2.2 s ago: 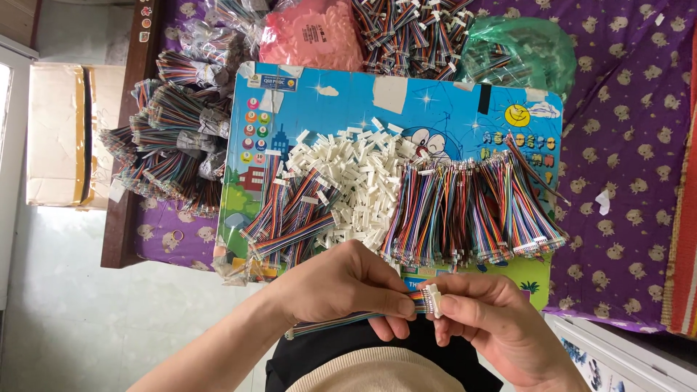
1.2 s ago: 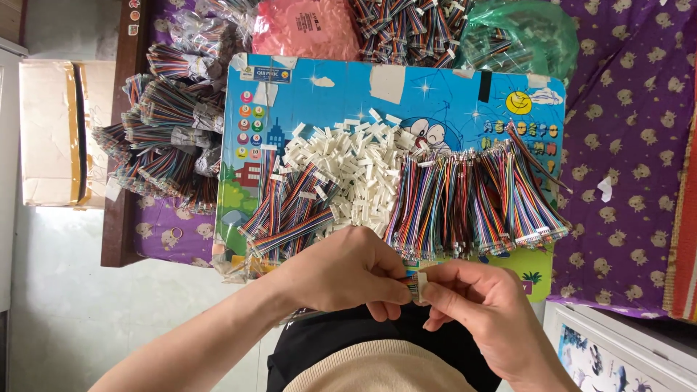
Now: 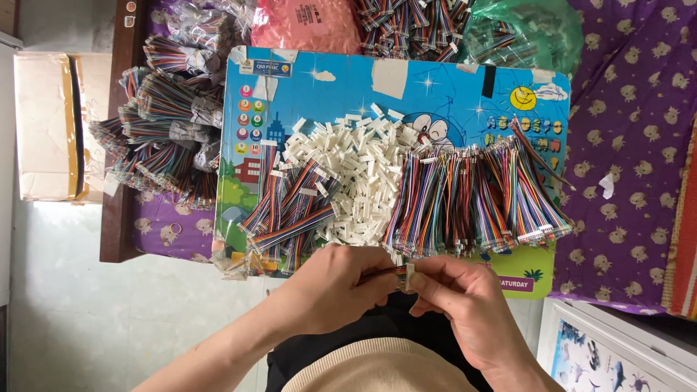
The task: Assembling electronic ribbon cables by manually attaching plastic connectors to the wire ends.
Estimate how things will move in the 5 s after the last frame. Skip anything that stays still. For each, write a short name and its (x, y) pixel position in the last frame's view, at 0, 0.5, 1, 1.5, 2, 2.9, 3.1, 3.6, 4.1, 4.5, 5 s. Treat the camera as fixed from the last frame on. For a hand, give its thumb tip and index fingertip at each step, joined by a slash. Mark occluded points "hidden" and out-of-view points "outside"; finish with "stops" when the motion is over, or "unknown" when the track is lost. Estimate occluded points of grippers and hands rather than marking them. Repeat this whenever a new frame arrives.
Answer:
rainbow ribbon cable: (365, 279) (354, 282) (321, 283) (298, 213) (297, 224) stops
handful of white plastic connectors: hidden hidden hidden (386, 142) (387, 146) (466, 209) (491, 252) (467, 312) (468, 304) (496, 305) (495, 287)
rainbow ribbon cable: hidden hidden hidden hidden hidden (415, 204) (423, 199) (424, 235) (412, 240) (413, 303) (410, 309)
left hand: (393, 280)/(378, 295) (395, 278)/(392, 278) (407, 285)/(404, 278) (315, 198)/(305, 191) (327, 219)/(321, 207) (432, 249)/(418, 253) (433, 242)/(434, 245) (438, 296)/(451, 295) (439, 265)/(442, 280) (454, 238)/(449, 261) (457, 279)/(452, 294)
right hand: (412, 281)/(405, 272) (412, 281)/(406, 277) (422, 274)/(418, 265) (361, 138)/(377, 117) (360, 127)/(366, 126) (454, 172)/(441, 174) (478, 212)/(458, 236) (436, 284)/(440, 302) (432, 295)/(440, 316) (456, 273)/(435, 278) (466, 243)/(445, 255)

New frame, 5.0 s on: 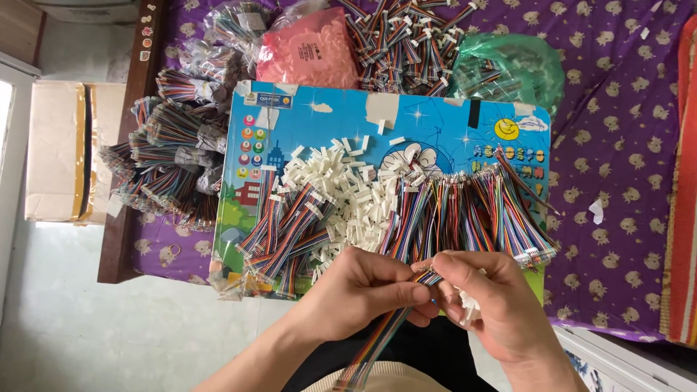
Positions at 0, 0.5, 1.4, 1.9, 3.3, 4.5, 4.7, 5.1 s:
handful of white plastic connectors: (468, 304) (458, 312) (445, 311) (434, 282) (448, 296) stops
rainbow ribbon cable: (387, 324) (375, 331) (367, 327) (354, 305) (333, 307) stops
left hand: (428, 294)/(425, 309) (421, 299)/(423, 308) (413, 292)/(418, 305) (392, 275)/(397, 292) (388, 301)/(382, 318) (385, 305)/(375, 321) stops
right hand: (440, 261)/(422, 274) (433, 262)/(431, 294) (421, 262)/(405, 287) (437, 244)/(401, 236) (417, 291)/(404, 281) (409, 297)/(403, 287) stops

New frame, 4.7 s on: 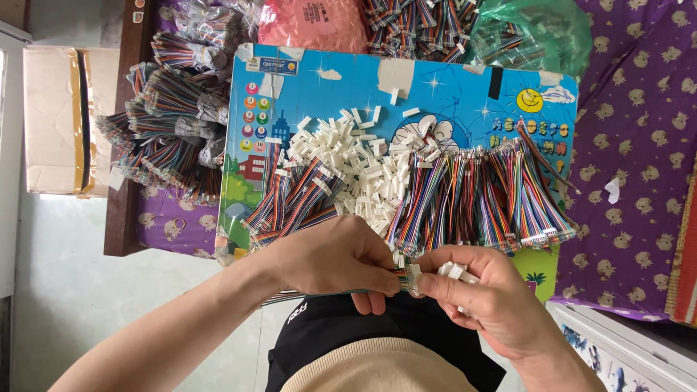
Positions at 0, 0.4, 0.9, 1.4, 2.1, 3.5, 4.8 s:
handful of white plastic connectors: (458, 281) (456, 280) (451, 281) (448, 270) (471, 263) (459, 314) (479, 282)
rainbow ribbon cable: (335, 290) (336, 289) (342, 285) (355, 273) (297, 206) (306, 217) (306, 217)
white plastic connector: (414, 279) (414, 279) (409, 276) (410, 265) hidden hidden hidden
rainbow ribbon cable: hidden hidden hidden hidden hidden (403, 225) (390, 311)
left hand: (399, 290)/(383, 306) (398, 288)/(386, 305) (395, 286)/(383, 305) (397, 272)/(378, 293) (329, 195)/(327, 190) (421, 267)/(402, 277) (432, 281)/(421, 301)
right hand: (418, 281)/(414, 272) (418, 278)/(415, 274) (409, 281)/(405, 276) (411, 270)/(410, 263) (470, 223)/(448, 242) (435, 284)/(433, 309) (444, 249)/(431, 252)

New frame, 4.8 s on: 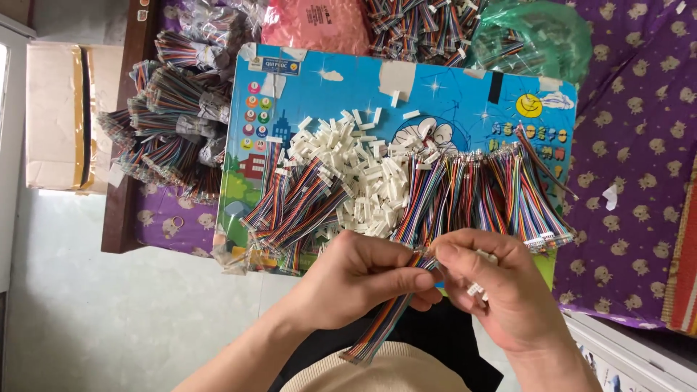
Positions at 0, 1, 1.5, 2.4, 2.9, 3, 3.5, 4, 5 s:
handful of white plastic connectors: (478, 283) (466, 294) (453, 272) (468, 293) (471, 294) (470, 295) (477, 286) (474, 279) (468, 285)
rainbow ribbon cable: (389, 310) (385, 317) (364, 287) (346, 302) (344, 299) (344, 299) (343, 291) (351, 284) (353, 280)
left hand: (431, 281)/(419, 300) (427, 287)/(428, 294) (402, 261)/(413, 269) (406, 292)/(406, 303) (407, 293)/(405, 305) (409, 293)/(405, 306) (411, 283)/(403, 298) (410, 276)/(397, 295) (401, 270)/(386, 293)
right hand: (443, 250)/(431, 253) (433, 253)/(415, 260) (446, 251)/(426, 240) (436, 273)/(419, 266) (439, 283)/(420, 271) (437, 285)/(421, 272) (433, 278)/(427, 275) (423, 273)/(420, 278) (421, 278)/(420, 273)

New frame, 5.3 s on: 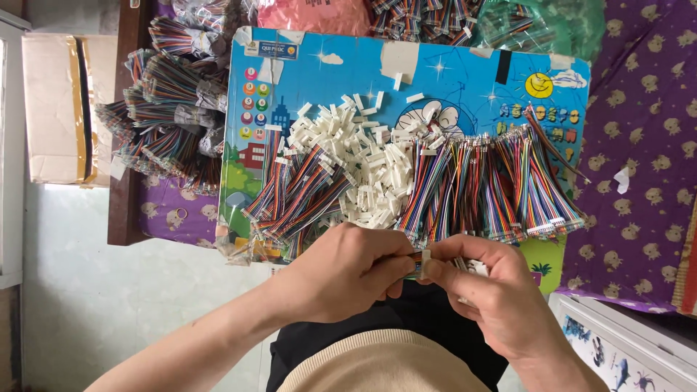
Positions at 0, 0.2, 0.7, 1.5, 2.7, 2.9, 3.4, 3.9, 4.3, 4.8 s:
handful of white plastic connectors: (470, 272) (470, 272) (471, 274) (464, 273) (461, 265) (459, 265) (516, 262) (464, 278) (471, 300) (496, 269)
rainbow ribbon cable: (359, 265) (359, 258) (344, 259) (337, 254) (352, 255) (355, 258) (334, 214) stops
white plastic connector: (425, 264) (426, 261) (424, 263) (419, 260) (414, 252) (413, 251) (362, 178) stops
rainbow ribbon cable: hidden hidden hidden hidden hidden hidden hidden (433, 200) (417, 232) (407, 296)
left hand: (407, 262)/(392, 281) (404, 259)/(400, 251) (403, 261)/(396, 251) (403, 255)/(394, 252) (398, 256)/(378, 268) (393, 256)/(389, 272) (399, 217)/(384, 207) (422, 245)/(420, 247) (424, 216)/(434, 224) (458, 261)/(454, 273)
right hand: (426, 267)/(424, 260) (431, 264)/(427, 255) (432, 265)/(429, 257) (425, 265)/(422, 259) (415, 259)/(412, 255) (413, 259)/(411, 251) (512, 218)/(490, 222) (439, 257)/(434, 258) (429, 293)/(435, 314) (460, 231)/(441, 231)

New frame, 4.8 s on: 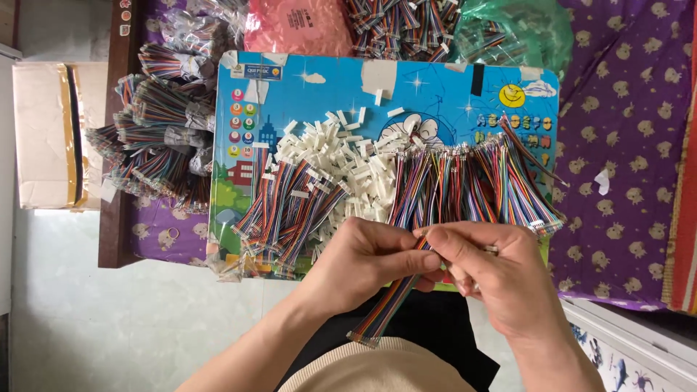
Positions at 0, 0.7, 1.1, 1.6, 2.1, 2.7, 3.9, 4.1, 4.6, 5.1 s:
handful of white plastic connectors: (477, 267) (454, 262) (432, 265) (448, 274) (460, 284) (466, 284) (456, 285) (452, 277) (448, 278) (485, 261)
rainbow ribbon cable: (392, 296) (371, 274) (369, 297) (368, 292) (340, 297) (338, 294) (343, 286) (344, 279) (351, 278) (308, 220)
white plastic connector: hidden hidden hidden hidden (415, 278) (415, 280) (410, 278) (408, 268) (403, 271) (335, 184)
left hand: (437, 259)/(435, 272) (409, 245)/(415, 259) (409, 284)/(412, 299) (408, 289)/(408, 304) (396, 293)/(392, 306) (399, 294)/(390, 307) (391, 281)/(380, 301) (395, 276)/(385, 300) (382, 278)/(372, 301) (336, 195)/(336, 198)
right hand: (441, 232)/(424, 233) (449, 233)/(416, 215) (423, 262)/(407, 238) (418, 261)/(407, 263) (426, 283)/(413, 272) (426, 286)/(413, 272) (419, 286)/(417, 276) (410, 279)/(407, 267) (406, 276)/(404, 262) (475, 216)/(458, 219)

